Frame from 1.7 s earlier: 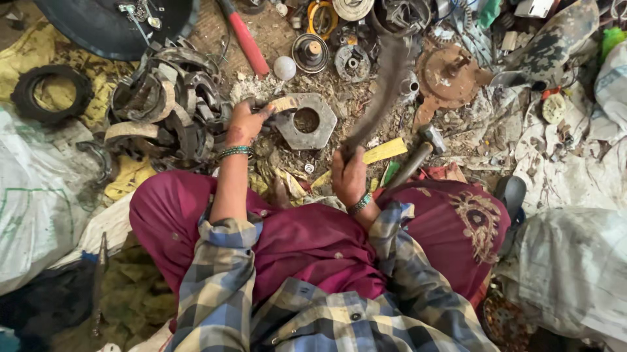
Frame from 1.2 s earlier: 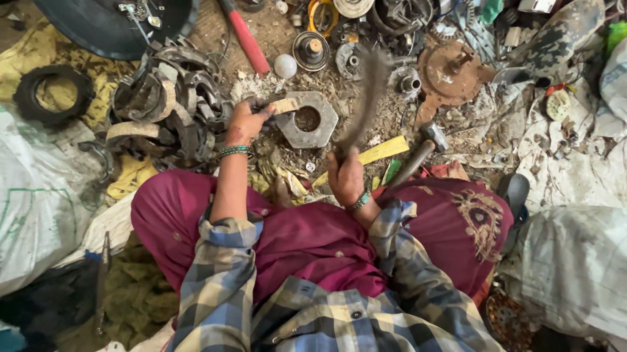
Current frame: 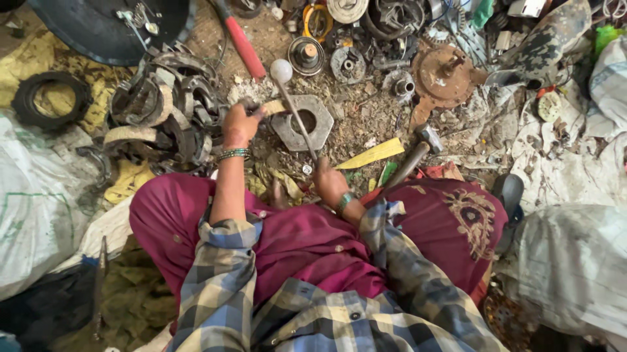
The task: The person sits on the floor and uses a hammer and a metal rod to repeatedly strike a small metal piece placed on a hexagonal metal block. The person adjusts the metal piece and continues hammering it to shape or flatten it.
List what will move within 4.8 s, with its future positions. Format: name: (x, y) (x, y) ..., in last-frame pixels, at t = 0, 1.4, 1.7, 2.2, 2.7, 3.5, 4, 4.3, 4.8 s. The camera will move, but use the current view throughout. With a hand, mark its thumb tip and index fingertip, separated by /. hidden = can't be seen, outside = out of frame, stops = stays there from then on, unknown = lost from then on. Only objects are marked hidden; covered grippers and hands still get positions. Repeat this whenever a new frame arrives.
long curved metal blade: (299, 125) (305, 128) (350, 122) (366, 128) (362, 129) (314, 122) (316, 119) (315, 123) (305, 124)
right hand: (315, 171)/(323, 164) (315, 160)/(322, 154) (323, 162)/(330, 156) (323, 160)/(330, 154) (322, 160)/(330, 154) (316, 166)/(326, 158) (316, 170)/(327, 161) (315, 160)/(324, 155) (314, 158)/(320, 150)

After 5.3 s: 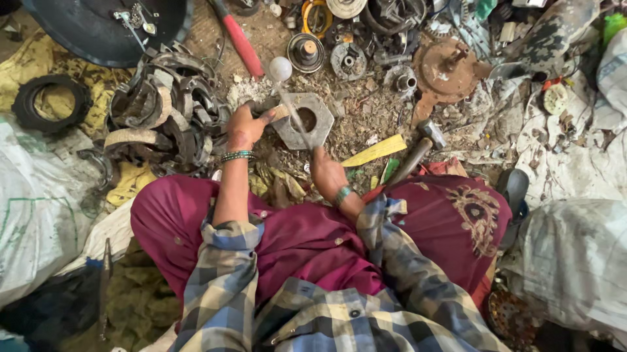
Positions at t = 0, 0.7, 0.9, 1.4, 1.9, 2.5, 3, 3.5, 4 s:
long curved metal blade: (297, 121) (320, 109) (314, 112) (301, 115) (304, 119) (309, 115) (308, 116) (316, 110) (311, 113)
curved brake shoe with tan lining: (275, 113) (277, 110) (281, 107) (274, 108) (283, 107) (289, 112) stops
left hand: (274, 114)/(261, 113) (274, 112)/(264, 112) (277, 109)/(276, 106) (285, 110)/(282, 107) stops

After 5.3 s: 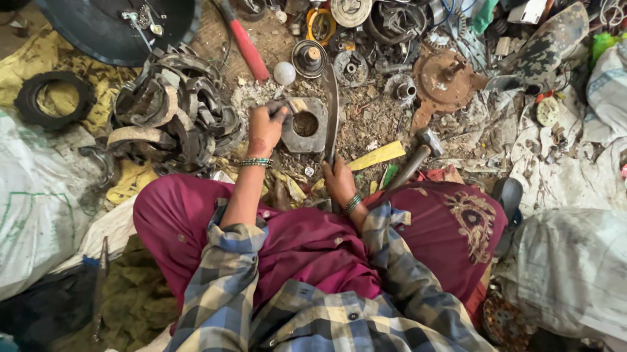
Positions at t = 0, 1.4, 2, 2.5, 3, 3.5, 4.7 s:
long curved metal blade: (332, 122) (342, 117) (360, 106) (369, 108) (352, 121) (355, 115) (345, 109)
curved brake shoe with tan lining: (289, 106) (309, 132) (312, 131) stops
left hand: (287, 108)/(287, 105) (304, 141)/(298, 128) (300, 133)/(301, 130) (299, 132)/(299, 130) (302, 137)/(302, 132) (300, 132)/(299, 129) (303, 133)/(300, 136)
right hand: (325, 163)/(331, 164) (334, 161)/(341, 155) (346, 159)/(355, 154) (348, 157)/(357, 153) (341, 162)/(349, 157) (344, 160)/(350, 157) (339, 157)/(348, 154)

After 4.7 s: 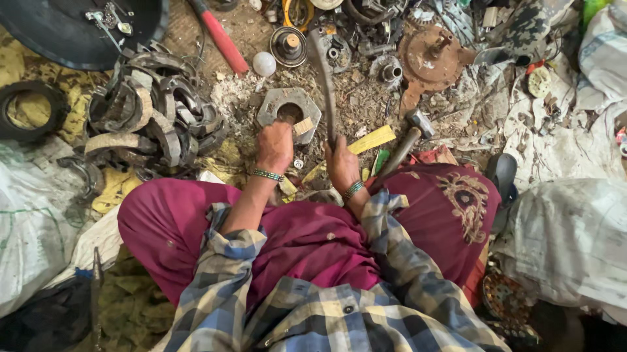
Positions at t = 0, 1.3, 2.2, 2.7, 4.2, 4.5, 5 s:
long curved metal blade: (329, 98) (349, 116) (336, 127) (341, 126) (350, 111) (338, 110) (338, 110)
curved brake shoe with tan lining: (300, 127) (295, 119) (110, 96) hidden hidden hidden hidden
left hand: (288, 126)/(285, 129) (290, 133)/(280, 122) (119, 94)/(102, 95) (116, 71)/(109, 91) (269, 122)/(258, 104) (265, 118)/(256, 96) (259, 100)/(253, 73)
right hand: (328, 148)/(336, 145) (335, 147)/(346, 150) (329, 152)/(334, 146) (328, 154)/(333, 149) (332, 115)/(336, 109) (350, 28)/(346, 6) outside

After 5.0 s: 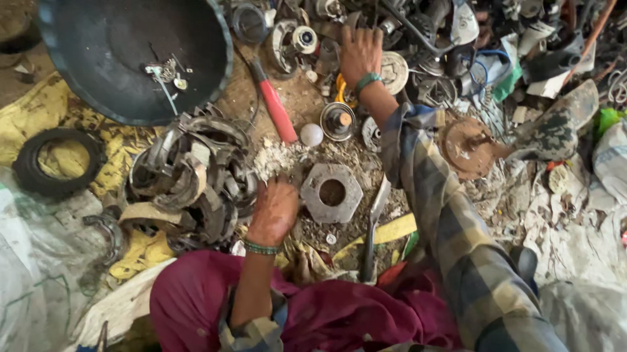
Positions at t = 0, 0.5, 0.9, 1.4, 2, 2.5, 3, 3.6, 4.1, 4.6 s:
dark gray curved brake shoe: hidden (359, 32) (377, 54) (404, 180) stops
right hand: (343, 49)/(347, 30) (353, 47)/(352, 30) (386, 73)/(394, 47) (364, 85)/(361, 74) (342, 37)/(343, 31) (338, 50)/(347, 33) (349, 59)/(355, 51) (383, 107)/(395, 89) (302, 89)/(302, 76) (300, 58)/(307, 53)

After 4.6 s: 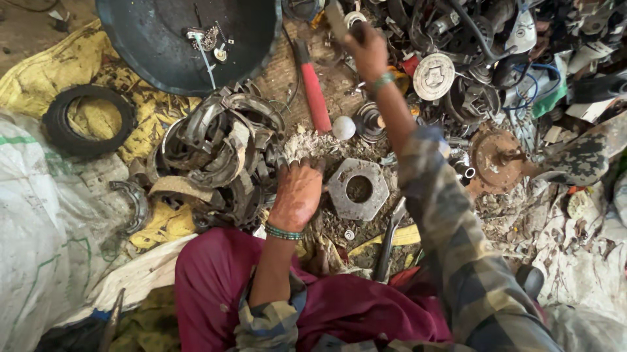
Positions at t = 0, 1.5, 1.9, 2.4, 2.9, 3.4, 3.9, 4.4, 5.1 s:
dark gray curved brake shoe: (425, 181) (425, 181) (425, 181) (382, 222) (373, 202) (344, 201) (346, 200) (340, 199) (341, 198)
gray curved brake shoe: (339, 23) (405, 147) stops
steel hammer with wooden handle: (449, 241) (449, 241) (449, 241) (449, 241) (449, 241) (449, 239) (442, 234) (436, 232) (453, 229)
left hand: (321, 182)/(320, 161) (359, 233)/(359, 228) (366, 233)/(368, 222) (410, 248)/(407, 227) (399, 233)/(380, 218) (361, 229)/(363, 213) (365, 234)/(362, 216) (359, 232)/(361, 210) (359, 230)/(359, 209)
right hand: (343, 39)/(351, 35) (432, 203)/(440, 207) (445, 209)/(437, 207) (405, 242)/(391, 237) (400, 233)/(389, 225) (464, 239)/(470, 233) (445, 240)/(441, 241) (441, 240)/(436, 242) (456, 238)/(451, 239)

